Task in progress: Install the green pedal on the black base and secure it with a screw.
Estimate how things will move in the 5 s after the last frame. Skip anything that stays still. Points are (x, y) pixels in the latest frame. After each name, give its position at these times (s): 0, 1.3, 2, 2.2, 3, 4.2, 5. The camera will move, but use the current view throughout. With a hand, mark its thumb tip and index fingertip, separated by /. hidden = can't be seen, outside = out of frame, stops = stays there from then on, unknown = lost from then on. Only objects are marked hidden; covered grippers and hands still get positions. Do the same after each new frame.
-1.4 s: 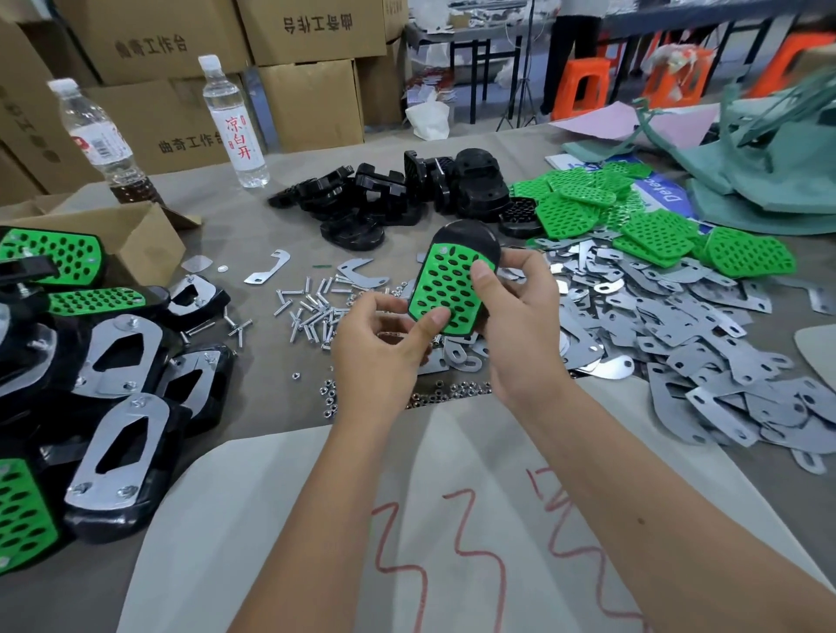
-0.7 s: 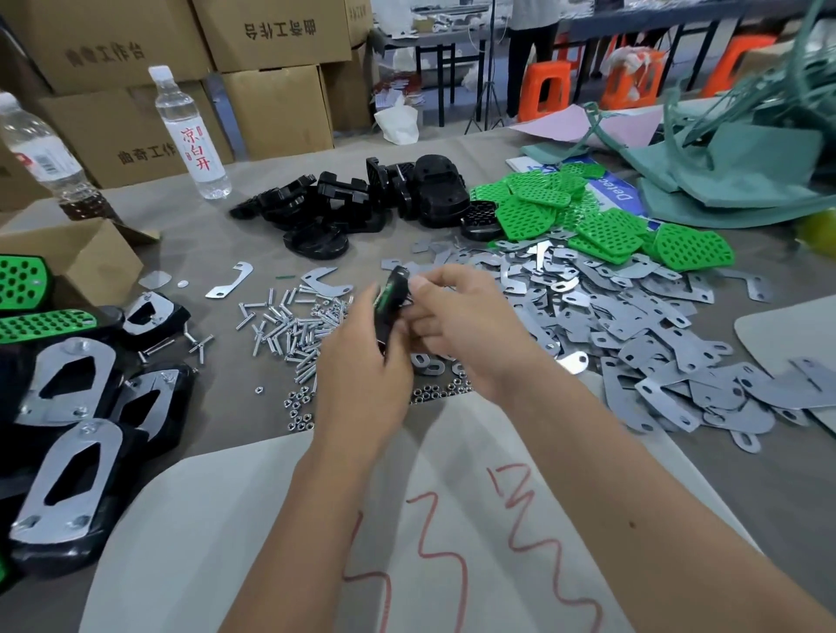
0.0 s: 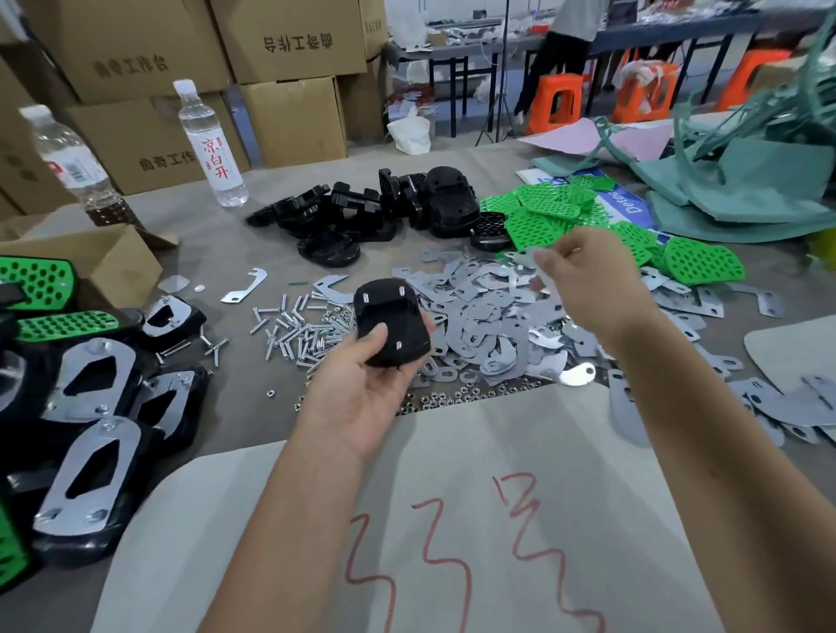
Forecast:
black base with green perforated pedal: (392, 321) (371, 308) (368, 315) (367, 319) (379, 323) (389, 326) (389, 317)
curved silver metal plate: hidden (392, 307) (386, 318) (385, 322) (396, 325) (405, 317) (407, 310)
left hand: (390, 334)/(408, 319) (382, 339)/(382, 315) (350, 318)/(358, 311) (352, 324)/(357, 317) (386, 335)/(377, 315) (392, 339)/(392, 321) (389, 335)/(389, 311)
right hand: (540, 254)/(541, 276) (394, 330)/(407, 342) (386, 341)/(407, 352) (384, 346)/(402, 361) (395, 330)/(416, 355) (409, 317)/(424, 350) (405, 313)/(435, 327)

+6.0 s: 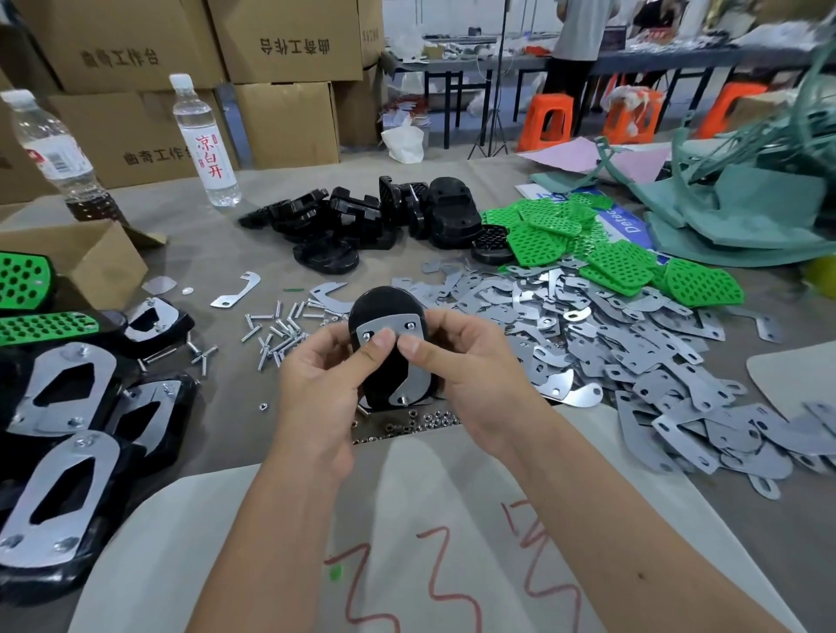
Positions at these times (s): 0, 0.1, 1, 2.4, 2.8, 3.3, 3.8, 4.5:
black base with green perforated pedal: (391, 348) (390, 351) (401, 350) (426, 334) (423, 337) (421, 337) (417, 338) (410, 343)
curved silver metal plate: (410, 348) (410, 350) (422, 347) (440, 338) (436, 338) (436, 340) (431, 340) (430, 346)
curved silver metal plate: hidden hidden hidden (409, 356) (401, 362) (385, 354) (387, 354) (391, 359)
left hand: (394, 336)/(387, 330) (392, 337)/(381, 330) (400, 338)/(388, 342) (399, 344)/(400, 356) (394, 347)/(392, 363) (383, 340)/(383, 355) (382, 339)/(381, 365) (397, 343)/(370, 357)
right hand: (400, 343)/(397, 330) (401, 344)/(395, 332) (410, 336)/(404, 323) (433, 324)/(415, 311) (433, 323)/(410, 320) (431, 323)/(407, 322) (428, 327)/(408, 326) (421, 328)/(406, 323)

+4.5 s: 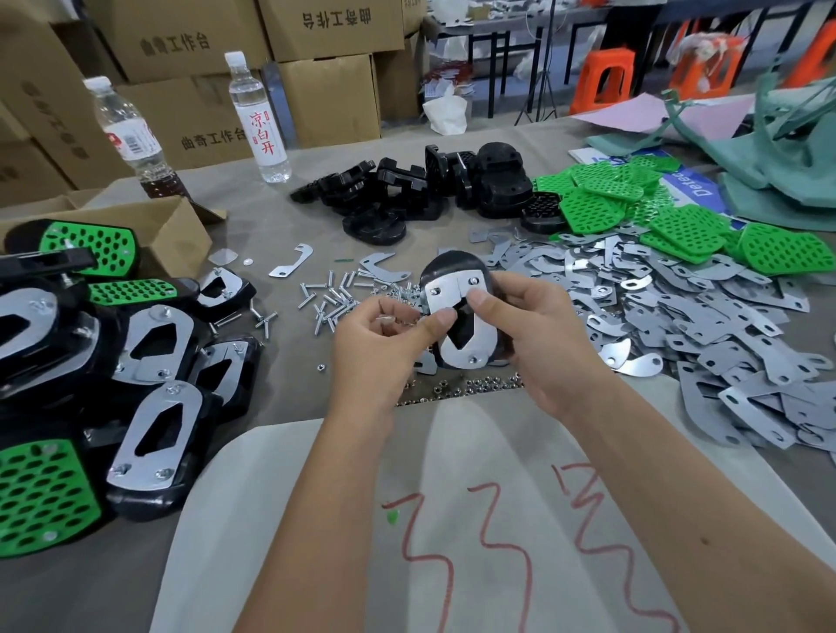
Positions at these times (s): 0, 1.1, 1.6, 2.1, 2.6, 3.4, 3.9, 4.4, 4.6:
black base with green perforated pedal: (461, 308) (393, 337) (412, 340) (423, 342) (423, 339) (401, 332) (400, 332) (381, 326) (392, 325)
curved silver metal plate: (481, 312) (412, 331) (432, 336) (441, 340) (441, 336) (419, 326) (418, 327) (398, 316) (408, 317)
curved silver metal plate: (441, 324) (373, 342) (388, 348) (401, 348) (402, 344) (384, 340) (383, 341) (363, 333) (374, 332)
small steel nut: hidden (431, 321) (437, 312) (437, 315) (439, 305) (411, 303) (411, 302) (387, 294) (400, 295)
left hand: (448, 309)/(422, 322) (395, 312)/(386, 318) (421, 315)/(411, 320) (432, 317)/(420, 326) (424, 316)/(413, 311) (403, 313)/(396, 314) (400, 312)/(390, 312) (374, 306)/(377, 303) (379, 314)/(384, 308)
right hand: (472, 293)/(457, 289) (435, 319)/(439, 316) (437, 315)/(441, 306) (436, 317)/(441, 306) (444, 305)/(435, 299) (494, 259)/(481, 341) (473, 262)/(466, 346) (441, 385)/(440, 384) (446, 352)/(451, 357)

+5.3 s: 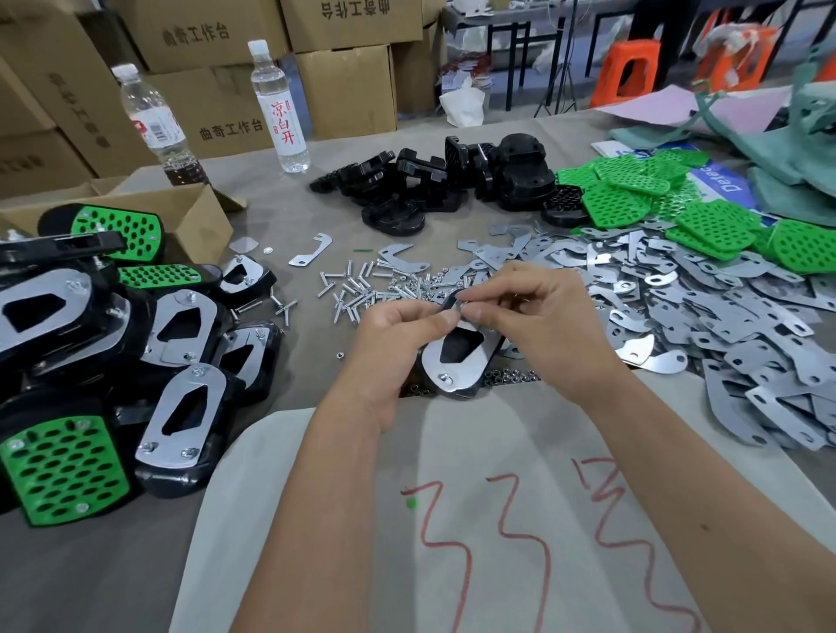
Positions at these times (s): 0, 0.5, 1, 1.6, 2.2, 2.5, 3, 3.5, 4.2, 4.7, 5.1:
black base with green perforated pedal: (460, 345) (466, 351) (450, 330) (453, 332) (369, 291) (385, 296) (417, 302) (418, 307) (423, 304) (412, 303) (412, 304)
curved silver metal plate: (485, 346) (493, 354) (474, 329) (475, 330) (388, 277) (403, 283) (435, 290) (437, 292) (442, 290) (427, 289) (429, 291)
curved silver metal plate: (435, 348) (439, 357) (426, 335) (430, 337) (358, 299) (375, 306) (408, 311) (410, 316) (414, 312) (400, 310) (400, 311)
small steel nut: hidden hidden (478, 307) (481, 308) (362, 262) (382, 265) (421, 270) (424, 275) (429, 273) (407, 271) (408, 273)
small steel nut: (457, 307) (459, 319) (447, 299) (448, 299) (337, 279) (355, 280) (394, 281) (398, 286) (402, 284) (380, 286) (380, 287)
small steel nut: hidden hidden hidden hidden hidden (439, 336) (440, 329) (436, 329) (434, 324) (437, 314) (437, 315)
left hand: (457, 318)/(458, 325) (462, 335)/(461, 333) (440, 318)/(447, 320) (440, 321)/(446, 323) (363, 294)/(353, 288) (376, 297)/(370, 294) (407, 296)/(402, 295) (412, 300)/(405, 300) (417, 298)/(412, 301) (404, 299)/(402, 299) (403, 301)/(399, 302)
right hand: (464, 314)/(461, 295) (460, 317)/(468, 311) (499, 263)/(474, 301) (501, 255)/(466, 289) (426, 387)/(420, 381) (441, 337)/(444, 341) (441, 332)/(442, 326) (442, 332)/(440, 325) (435, 330)/(432, 312) (480, 270)/(479, 351) (480, 272)/(462, 334)

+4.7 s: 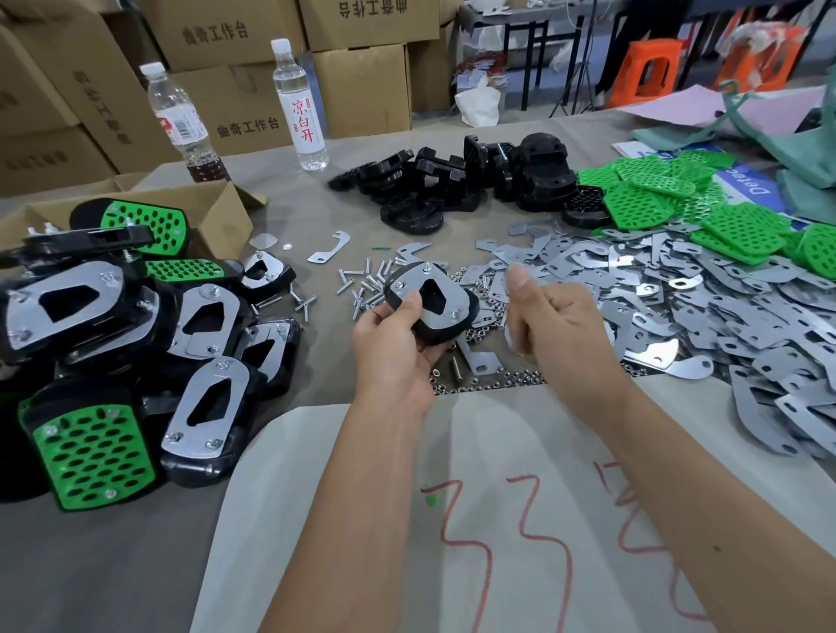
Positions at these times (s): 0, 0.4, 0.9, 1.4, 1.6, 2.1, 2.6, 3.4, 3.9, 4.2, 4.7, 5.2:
black base with green perforated pedal: (431, 301) (432, 303) (479, 341) (477, 357) (477, 357) (478, 357) (477, 357) (476, 356) (474, 323) (491, 317) (486, 311) (473, 309)
curved silver metal plate: (447, 288) (449, 290) (497, 356) (497, 369) (497, 369) (496, 370) (494, 369) (492, 369) (494, 326) (510, 318) (504, 314) (494, 301)
curved silver metal plate: (419, 308) (420, 309) (461, 350) (455, 359) (455, 359) (457, 362) (456, 362) (459, 364) (451, 328) (469, 323) (465, 321) (455, 320)
small steel nut: (427, 270) (428, 271) hidden hidden hidden hidden hidden hidden hidden (510, 289) (501, 286) (489, 277)
small steel nut: (400, 285) (400, 286) (478, 306) (475, 318) (475, 315) (476, 317) (475, 318) (468, 301) (464, 290) (477, 288) (470, 284) (453, 284)
small steel nut: (456, 313) (457, 315) (471, 366) (461, 375) (461, 375) (462, 376) (461, 376) (461, 374) (468, 361) (489, 363) (487, 357) (484, 350)
left hand: (424, 298)/(421, 298) (423, 300)/(419, 301) (482, 310)/(484, 323) (471, 323)/(466, 345) (474, 326)/(458, 351) (472, 327)/(456, 350) (471, 324)/(454, 348) (471, 323)/(458, 346) (452, 302)/(468, 308) (471, 303)/(473, 304) (467, 296)/(476, 297) (455, 299)/(468, 302)
right hand: (503, 270)/(500, 351) (504, 272)/(484, 334) (487, 304)/(495, 304) (483, 308)/(496, 325) (485, 302)/(503, 329) (481, 299)/(509, 337) (477, 299)/(507, 336) (481, 300)/(500, 320) (499, 302)/(497, 302) (502, 294)/(505, 280) (500, 287)/(510, 285) (488, 309)/(505, 290)

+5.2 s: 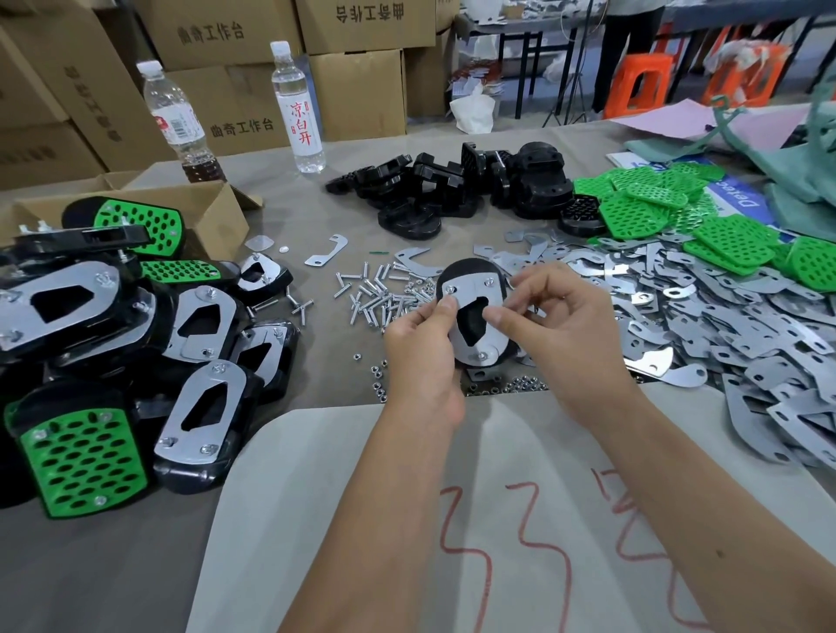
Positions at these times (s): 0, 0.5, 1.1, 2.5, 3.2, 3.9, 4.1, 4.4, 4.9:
black base with green perforated pedal: (473, 315) (453, 305) (446, 300) (472, 326) (477, 302) (483, 299) (483, 299) (474, 294) (430, 313)
curved silver metal plate: (494, 307) (473, 293) (465, 284) (492, 325) (487, 297) (487, 293) (487, 292) (487, 291) (449, 300)
curved silver metal plate: (455, 325) (440, 317) (443, 305) (454, 333) hidden hidden hidden hidden (433, 322)
small steel nut: (489, 283) (464, 276) (445, 266) (494, 300) (493, 295) (497, 295) (498, 296) (493, 284) hidden
small steel nut: (453, 290) (433, 287) (425, 284) (465, 294) hidden hidden hidden hidden (415, 288)
small steel nut: (483, 356) (472, 339) (482, 317) (473, 364) hidden hidden hidden hidden (457, 339)
left hand: (454, 304)/(467, 308) (438, 298)/(448, 301) (440, 298)/(439, 299) (472, 302)/(461, 301) (492, 301)/(471, 296) (497, 300)/(473, 300) (498, 300)/(474, 300) (492, 295)/(469, 297) (426, 294)/(406, 302)
right hand: (487, 315)/(505, 296) (472, 331)/(468, 312) (481, 312)/(486, 310) (500, 295)/(505, 302) (506, 286)/(501, 297) (510, 295)/(504, 295) (513, 293)/(505, 295) (504, 286)/(501, 291) (463, 333)/(466, 335)

